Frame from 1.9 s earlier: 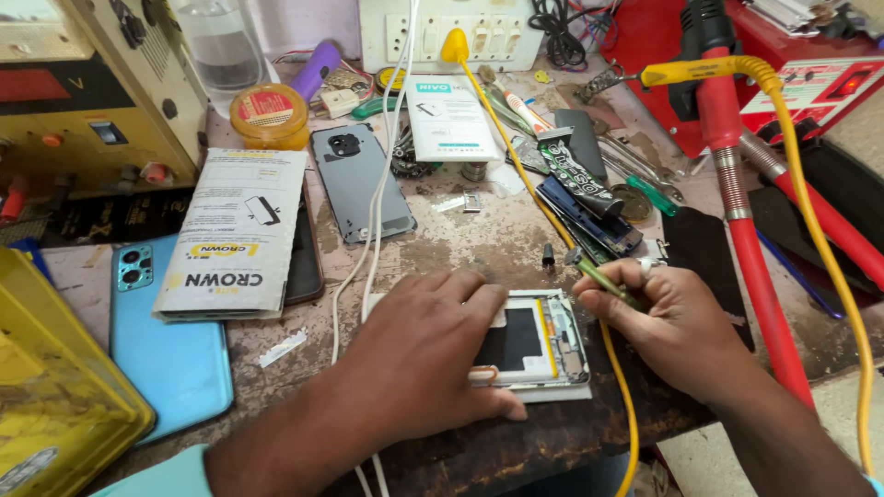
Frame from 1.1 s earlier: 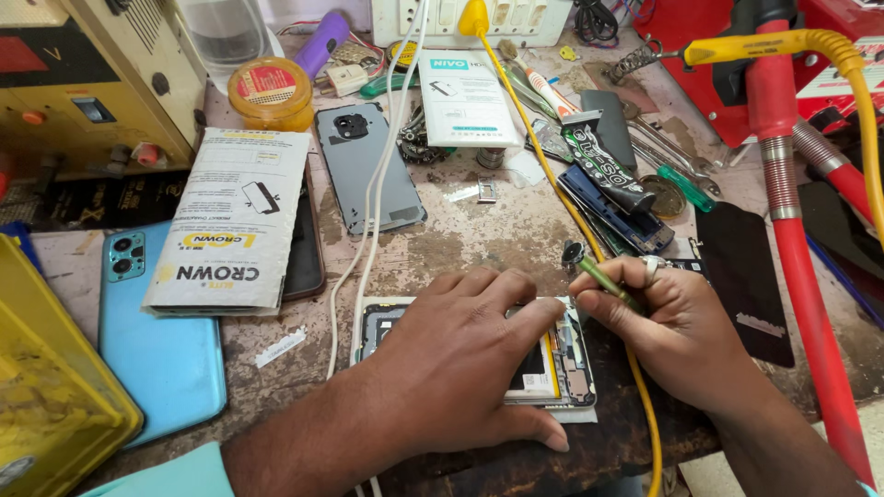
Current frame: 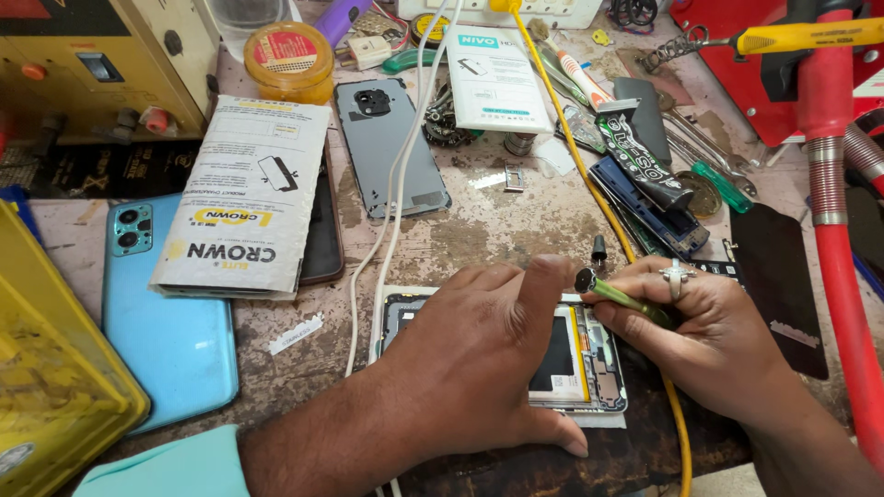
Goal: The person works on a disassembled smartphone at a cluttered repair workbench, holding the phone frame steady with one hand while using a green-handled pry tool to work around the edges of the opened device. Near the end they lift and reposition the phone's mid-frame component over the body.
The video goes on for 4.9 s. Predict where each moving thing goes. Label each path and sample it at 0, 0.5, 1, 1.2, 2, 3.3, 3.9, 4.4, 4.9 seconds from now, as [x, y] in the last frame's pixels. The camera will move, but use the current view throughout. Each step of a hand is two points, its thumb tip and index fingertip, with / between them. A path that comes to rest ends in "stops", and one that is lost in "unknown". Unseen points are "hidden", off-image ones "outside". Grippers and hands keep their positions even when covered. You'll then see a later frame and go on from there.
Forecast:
green-handled precision screwdriver: [630, 304] [714, 245] [686, 253] [682, 253] [683, 263] [658, 253] stops
left hand: [581, 455]/[565, 268] [580, 456]/[565, 276] [574, 453]/[552, 325] [579, 453]/[560, 319] [581, 452]/[564, 321] stops
right hand: [607, 321]/[593, 304] [703, 254]/[760, 198] [664, 267]/[747, 217] [658, 268]/[760, 213] [660, 273]/[763, 230] [634, 285]/[720, 217] [643, 282]/[724, 224] [630, 286]/[719, 225] [632, 289]/[721, 225]

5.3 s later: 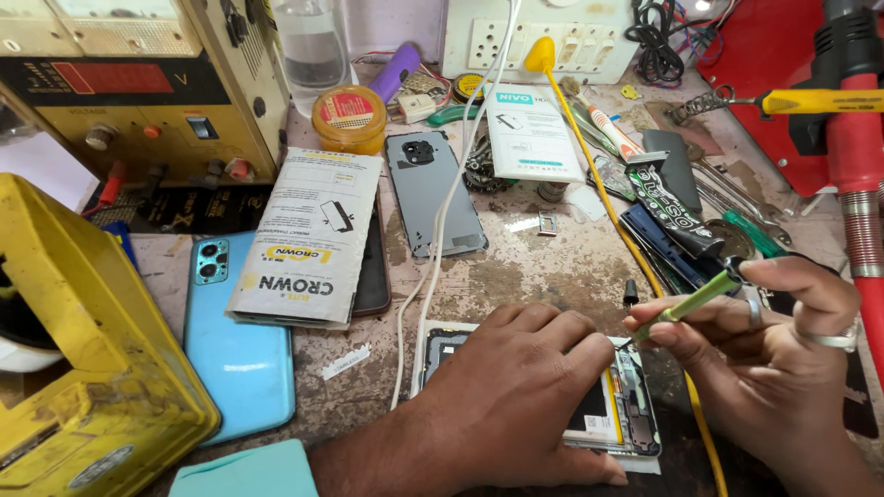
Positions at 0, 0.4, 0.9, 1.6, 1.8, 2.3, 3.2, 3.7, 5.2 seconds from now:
green-handled precision screwdriver: [682, 308] [669, 278] [460, 228] [685, 327] [695, 342] [669, 353] [788, 310] [741, 358] [691, 354]
right hand: [667, 330]/[743, 280] [651, 315]/[722, 222] [444, 247]/[446, 230] [651, 343]/[640, 342] [659, 357]/[646, 354] [636, 365]/[629, 352] [758, 336]/[780, 296] [715, 360]/[854, 344] [653, 371]/[644, 353]

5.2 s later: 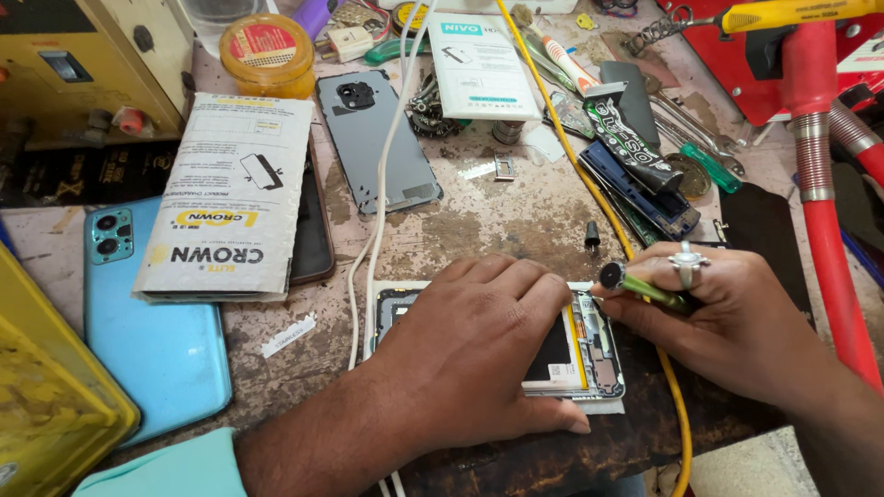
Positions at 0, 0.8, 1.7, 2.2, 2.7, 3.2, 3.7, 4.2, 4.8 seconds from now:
green-handled precision screwdriver: [652, 293] [641, 292] [651, 293] [691, 258] [714, 270] [696, 268] [686, 266] [662, 248] [678, 252]
left hand: [578, 435]/[554, 304] [581, 436]/[566, 266] [578, 436]/[568, 263] [587, 438]/[567, 267] [583, 437]/[570, 313] [582, 435]/[568, 316] stops
right hand: [616, 313]/[607, 296] [609, 304]/[604, 292] [613, 309]/[600, 295] [674, 253]/[660, 230] [688, 262]/[784, 237] [678, 273]/[785, 235] [653, 282]/[774, 238] [637, 288]/[706, 210] [650, 280]/[742, 210]

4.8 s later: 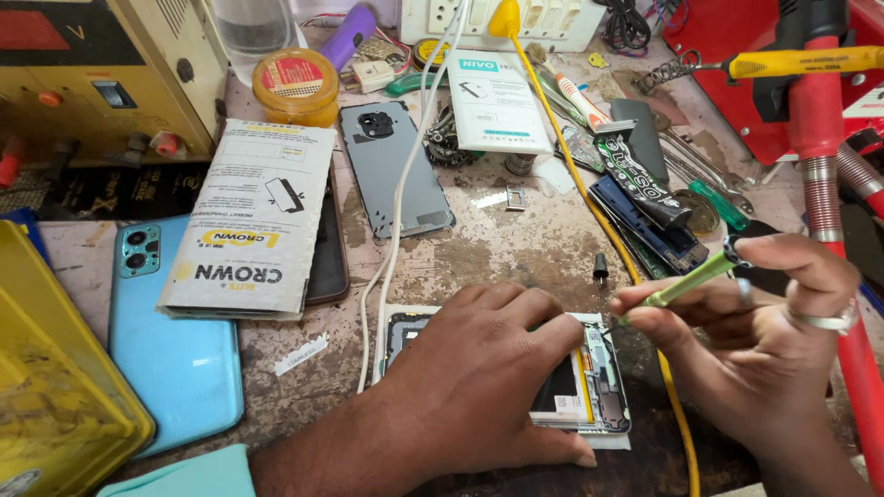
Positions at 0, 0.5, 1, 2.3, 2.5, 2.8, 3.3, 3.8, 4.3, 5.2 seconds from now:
green-handled precision screwdriver: [677, 289] [673, 295] [668, 287] [675, 302] [655, 250] [461, 204] [397, 207] [679, 339] [668, 366] [774, 334]
left hand: [581, 467]/[566, 351] [584, 468]/[562, 355] [581, 467]/[567, 351] [586, 471]/[566, 351] [585, 473]/[560, 359] [581, 472]/[564, 353] [577, 472]/[570, 346] [585, 484]/[566, 356] [589, 488]/[573, 353] [594, 490]/[579, 352]
right hand: [650, 315]/[738, 252] [650, 324]/[724, 261] [655, 314]/[728, 252] [644, 334]/[735, 273] [638, 291]/[674, 194] [452, 229]/[446, 208] [401, 222]/[399, 207] [652, 355]/[641, 345] [638, 377]/[633, 358] [736, 343]/[764, 343]

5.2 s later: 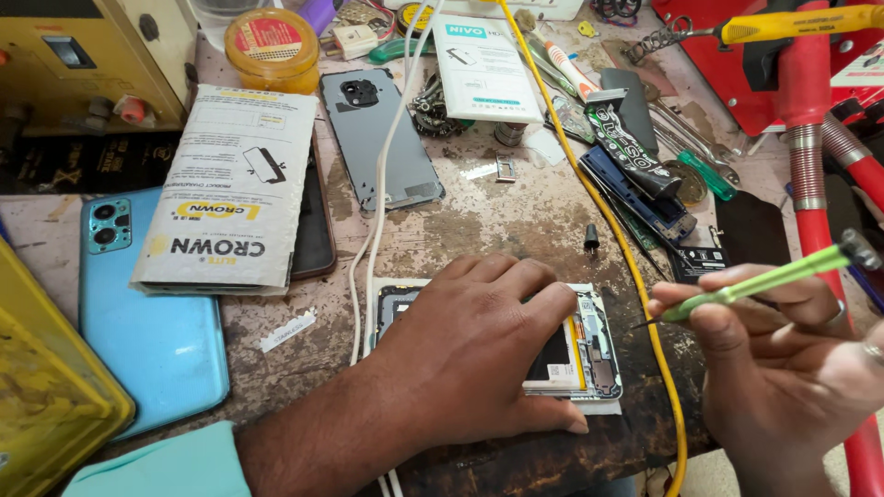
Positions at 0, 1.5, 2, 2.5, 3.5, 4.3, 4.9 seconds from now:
green-handled precision screwdriver: [746, 289] [703, 302] [684, 296] [695, 299] [679, 297] [555, 157] [391, 171]
right hand: [710, 299]/[737, 298] [668, 314]/[691, 292] [674, 319]/[750, 263] [669, 324]/[717, 266] [668, 323]/[749, 266] [565, 191]/[555, 169] [392, 198]/[390, 181]

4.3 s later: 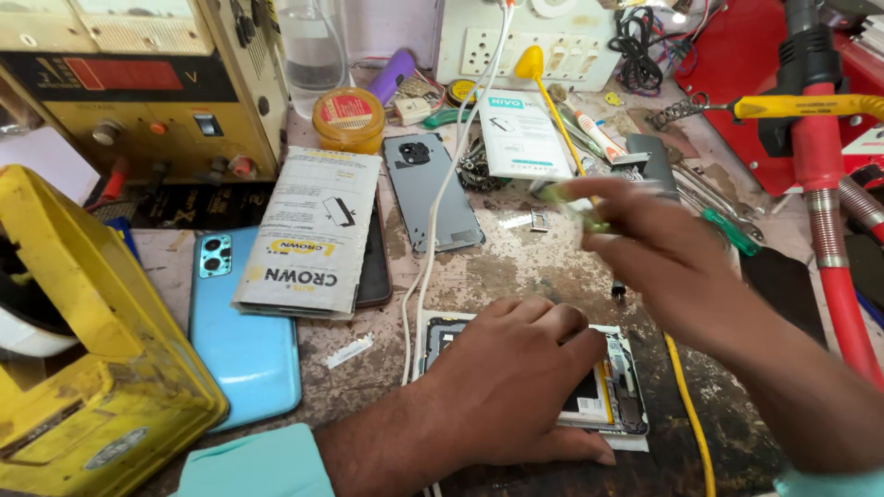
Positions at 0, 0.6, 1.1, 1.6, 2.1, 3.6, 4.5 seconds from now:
green-handled precision screwdriver: [577, 208] [435, 216] [480, 210] [690, 363] [676, 379] [725, 366] [709, 368]
left hand: [603, 463]/[585, 357] [606, 461]/[592, 354] [604, 465]/[588, 354] [605, 470]/[581, 355] [600, 469]/[579, 354] [589, 468]/[573, 352] [586, 470]/[570, 351]
right hand: [586, 237]/[577, 218] [435, 238]/[433, 225] [481, 229]/[481, 223] [666, 382]/[656, 379] [649, 399]/[633, 386] [700, 369]/[801, 348] [674, 376]/[725, 355]

